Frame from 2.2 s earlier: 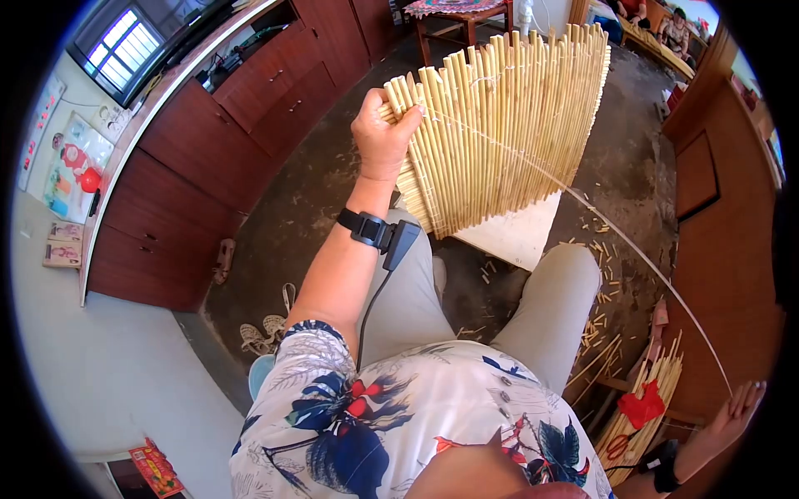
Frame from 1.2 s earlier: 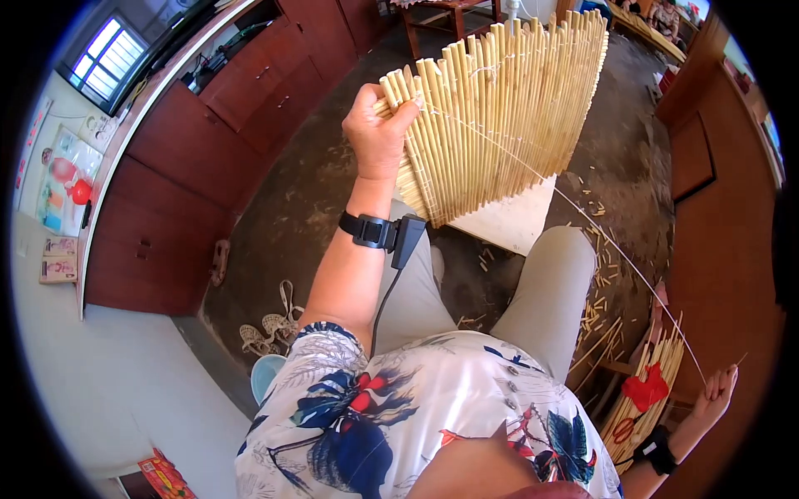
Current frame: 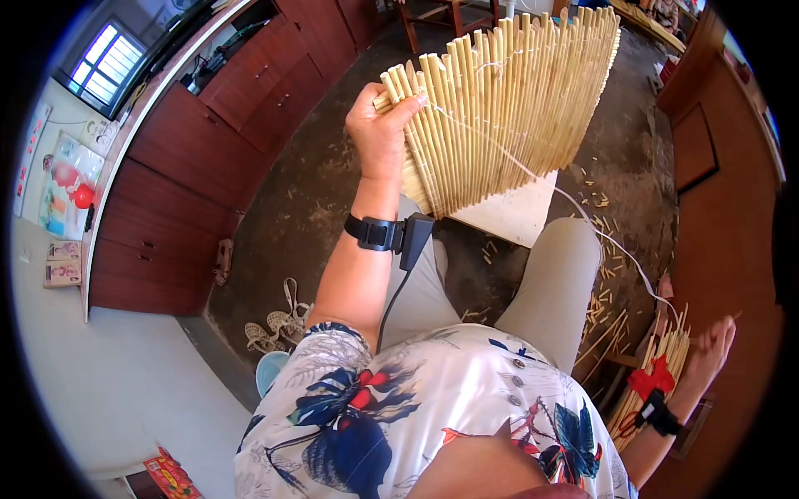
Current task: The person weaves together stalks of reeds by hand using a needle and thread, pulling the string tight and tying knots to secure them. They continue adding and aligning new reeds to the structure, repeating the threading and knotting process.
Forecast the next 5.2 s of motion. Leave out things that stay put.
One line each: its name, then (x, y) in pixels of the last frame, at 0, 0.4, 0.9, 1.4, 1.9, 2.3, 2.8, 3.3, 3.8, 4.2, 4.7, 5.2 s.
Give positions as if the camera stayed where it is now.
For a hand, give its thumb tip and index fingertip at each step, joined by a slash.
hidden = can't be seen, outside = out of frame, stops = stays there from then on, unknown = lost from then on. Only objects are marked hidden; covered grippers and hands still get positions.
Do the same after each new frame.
woven reed mat: (499, 112) (500, 113) (505, 93) (503, 93) (503, 92) (504, 89) (510, 109) (520, 184) (522, 207) stops
metal sewing needle: (737, 316) (683, 251) (423, 108) (426, 108) (426, 109) (427, 108) (454, 145) (503, 254) hidden hidden hidden hidden
white thread: (574, 203) (510, 204) (452, 154) (446, 159) (446, 159) (444, 157) (446, 210) (494, 292) hidden hidden hidden hidden
left hand: (420, 92)/(408, 87) (418, 92)/(407, 87) (417, 88)/(405, 87) (418, 87)/(406, 87) (418, 86)/(405, 86) (418, 89)/(405, 90) (445, 122)/(426, 120) (488, 228)/(475, 211) (498, 260)/(494, 247) (497, 259)/(494, 246) (499, 264)/(489, 243) (488, 262)/(481, 247)
right hand: (728, 317)/(726, 312) (563, 167)/(555, 161) (432, 108)/(424, 110) (436, 110)/(429, 111) (434, 111)/(427, 114) (435, 108)/(429, 111) (468, 142)/(462, 150) (514, 261)/(505, 260) (529, 294)/(521, 291) (529, 289)/(523, 285) (528, 289)/(521, 286) (520, 280)/(513, 280)

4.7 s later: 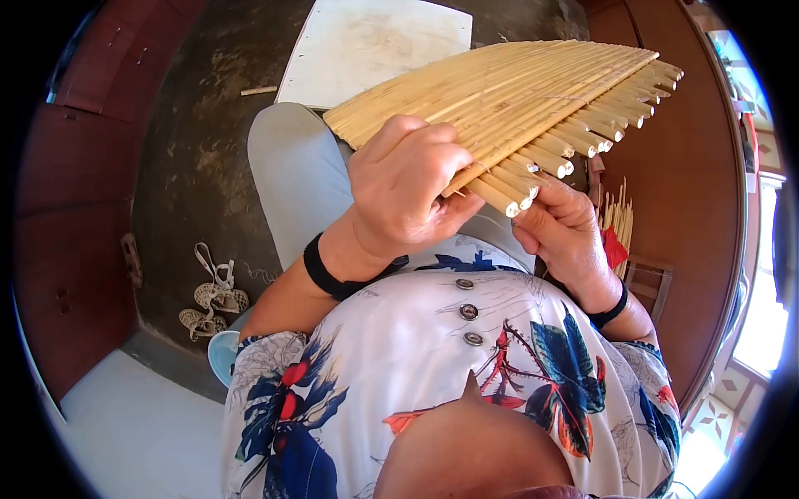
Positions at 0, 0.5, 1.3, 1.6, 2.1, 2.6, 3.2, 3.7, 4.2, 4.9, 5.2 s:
woven reed mat: (509, 100) (503, 96) (525, 85) (520, 86) (512, 84) (507, 87) (508, 77) (544, 77) (556, 111) (573, 136) (574, 136)
left hand: (470, 175)/(465, 151) (455, 174)/(454, 159) (467, 156)/(464, 149) (466, 153)/(459, 154) (461, 157)/(455, 154) (461, 155)/(451, 156) (462, 159)/(474, 143) (482, 139)/(492, 125) (510, 172)/(526, 165) (528, 190)/(546, 188) (527, 189)/(545, 190)
right hand: (512, 201)/(502, 198) (500, 191)/(492, 193) (512, 189)/(499, 194) (511, 188)/(498, 191) (510, 186)/(498, 188) (513, 182)/(498, 181) (521, 192)/(508, 197) (521, 175)/(508, 176) (535, 202)/(530, 202) (542, 223)/(535, 222) (542, 222)/(537, 224)

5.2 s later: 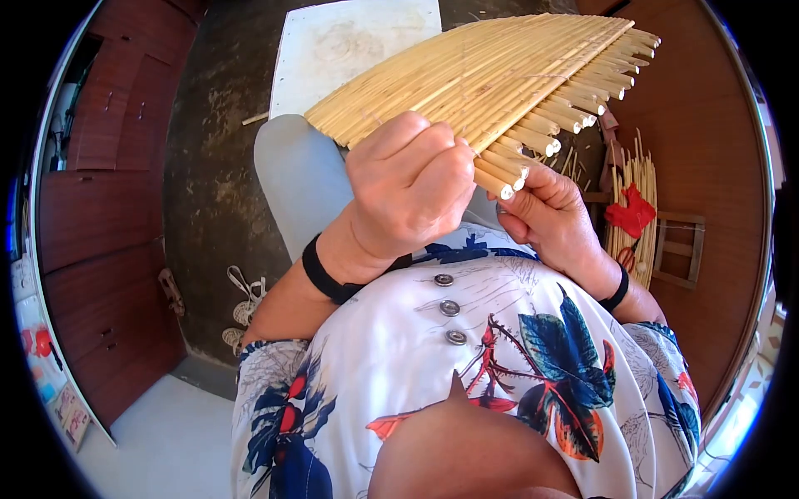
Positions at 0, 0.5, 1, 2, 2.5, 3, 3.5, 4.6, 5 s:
woven reed mat: (487, 82) (473, 81) (466, 78) outside outside outside outside outside outside
white thread: hidden hidden hidden (395, 38) (373, 124) (369, 57) (356, 107) (289, 44) (292, 45)
left hand: (455, 155)/(462, 151) (448, 155)/(451, 153) (445, 153)/(446, 148) outside outside outside outside outside outside
right hand: (497, 187)/(490, 190) (490, 182)/(480, 186) (488, 177)/(475, 178) outside outside outside outside outside outside

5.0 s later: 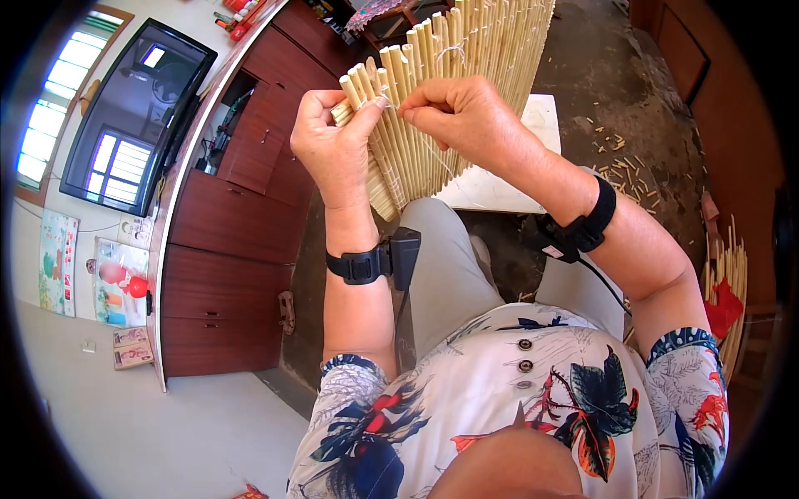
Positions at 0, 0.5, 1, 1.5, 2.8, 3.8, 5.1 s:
woven reed mat: (449, 67) (449, 67) (449, 68) (463, 76) (531, 186) (530, 181) (540, 183)
metal sewing needle: (392, 106) (392, 107) (392, 109) (405, 124) hidden hidden hidden
left hand: (379, 93)/(353, 97) (380, 95)/(353, 97) (379, 97)/(353, 101) (396, 116)/(372, 119) (531, 249)/(538, 236) (536, 243)/(545, 232) (546, 247)/(555, 236)
right hand: (412, 111)/(408, 113) (405, 106)/(406, 112) (407, 110)/(406, 116) (413, 124)/(419, 133) (566, 266)/(561, 265) (567, 259)/(557, 256) (577, 250)/(566, 251)

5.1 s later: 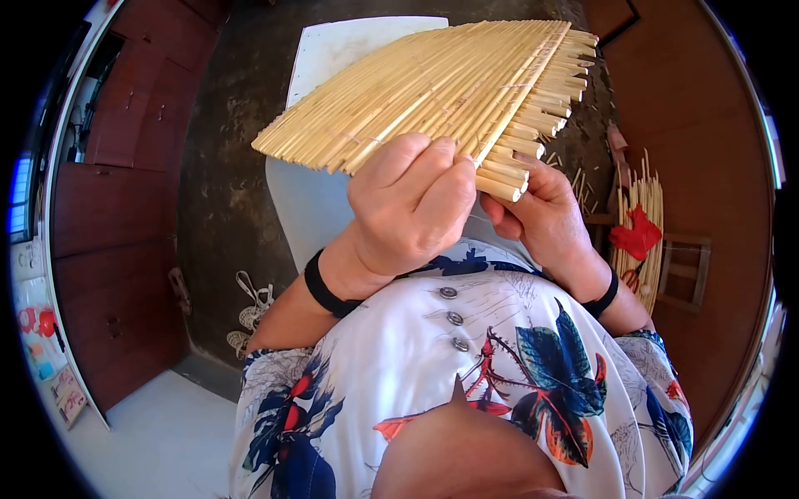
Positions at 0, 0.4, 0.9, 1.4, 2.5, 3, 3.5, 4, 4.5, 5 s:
woven reed mat: (442, 91) (429, 95) (392, 99) (372, 101) (374, 99) (379, 98) (384, 96) (389, 95) (383, 101) (382, 104)
white thread: hidden (497, 221) (455, 207) (440, 211) outside outside outside outside (400, 93) (400, 94)
left hand: (451, 172)/(467, 157) (443, 180)/(449, 176) (381, 193)/(386, 182) (348, 188)/(352, 199) (367, 169)/(382, 175) unknown
right hand: (491, 174)/(476, 176) (504, 174)/(485, 165) (426, 176)/(410, 158) (381, 176)/(379, 168) unknown

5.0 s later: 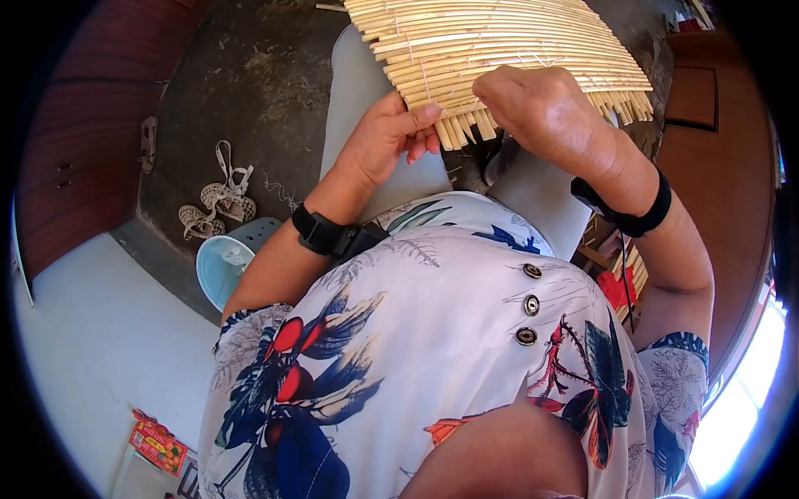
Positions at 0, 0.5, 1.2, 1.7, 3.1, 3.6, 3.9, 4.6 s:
woven reed mat: (493, 50) (492, 46) (492, 47) (491, 45) (506, 40) outside outside (619, 15)
left hand: (436, 100)/(442, 103) (434, 100)/(442, 102) (436, 100)/(442, 101) (435, 96)/(442, 104) (432, 50)/(446, 31) unknown
right hand: (498, 99)/(501, 94) (497, 91)/(494, 86) (496, 96)/(494, 88) (483, 98)/(484, 91) (548, 94)/(537, 57) (672, 65)/(669, 53) (682, 103)/(686, 81) (650, 142)/(655, 135)

